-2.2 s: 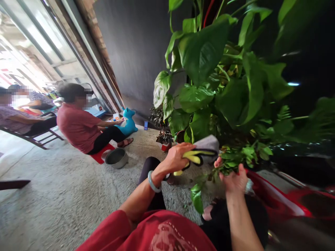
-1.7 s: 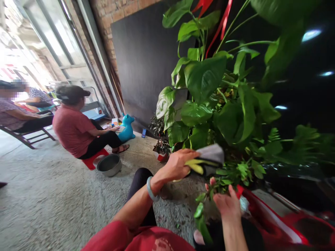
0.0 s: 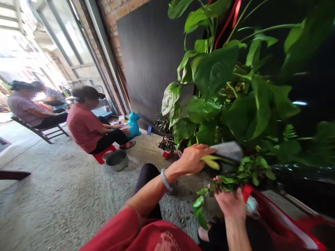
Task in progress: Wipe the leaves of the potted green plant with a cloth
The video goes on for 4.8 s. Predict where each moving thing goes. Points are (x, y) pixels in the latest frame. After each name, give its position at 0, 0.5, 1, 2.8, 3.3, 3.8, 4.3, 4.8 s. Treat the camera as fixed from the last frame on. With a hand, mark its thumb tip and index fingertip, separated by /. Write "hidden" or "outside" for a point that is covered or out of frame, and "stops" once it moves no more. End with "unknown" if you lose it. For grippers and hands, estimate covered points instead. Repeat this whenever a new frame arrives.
yellow and grey cloth: (222, 157) (221, 176) hidden (210, 186) (210, 190) (260, 170) (241, 150) (239, 149)
left hand: (203, 164)/(216, 155) (204, 171)/(218, 168) unknown
right hand: (238, 187)/(227, 179) (239, 191)/(228, 185) (227, 196)/(223, 199) (208, 197)/(220, 181) (203, 201)/(224, 186) (241, 170)/(262, 173) (230, 148)/(247, 142) (230, 150)/(246, 144)

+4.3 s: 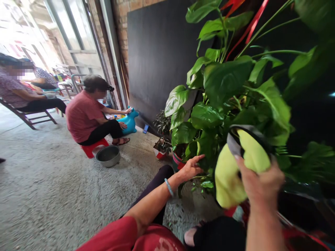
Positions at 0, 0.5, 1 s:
right hand: (233, 159)/(248, 154) (233, 160)/(248, 156) (233, 164)/(246, 162)

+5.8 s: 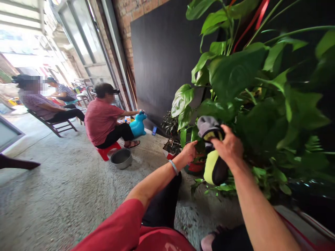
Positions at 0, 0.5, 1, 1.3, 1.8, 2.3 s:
yellow and grey cloth: (214, 148) (217, 146) (271, 159) (254, 124) (248, 130) (249, 138)
right hand: (215, 140)/(223, 129) (218, 142)/(229, 131) (269, 152)/(294, 133) (248, 118)/(277, 102) (247, 124)/(262, 112) (249, 130)/(262, 119)

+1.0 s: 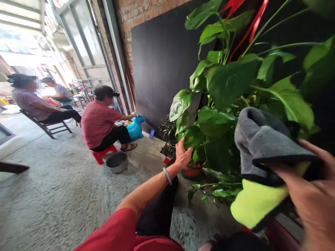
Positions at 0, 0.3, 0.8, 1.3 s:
yellow and grey cloth: (267, 166) (250, 131) (245, 136) (246, 144)
right hand: (265, 159)/(288, 141) (244, 125)/(272, 110) (244, 131)/(258, 119) (245, 136)/(258, 125)

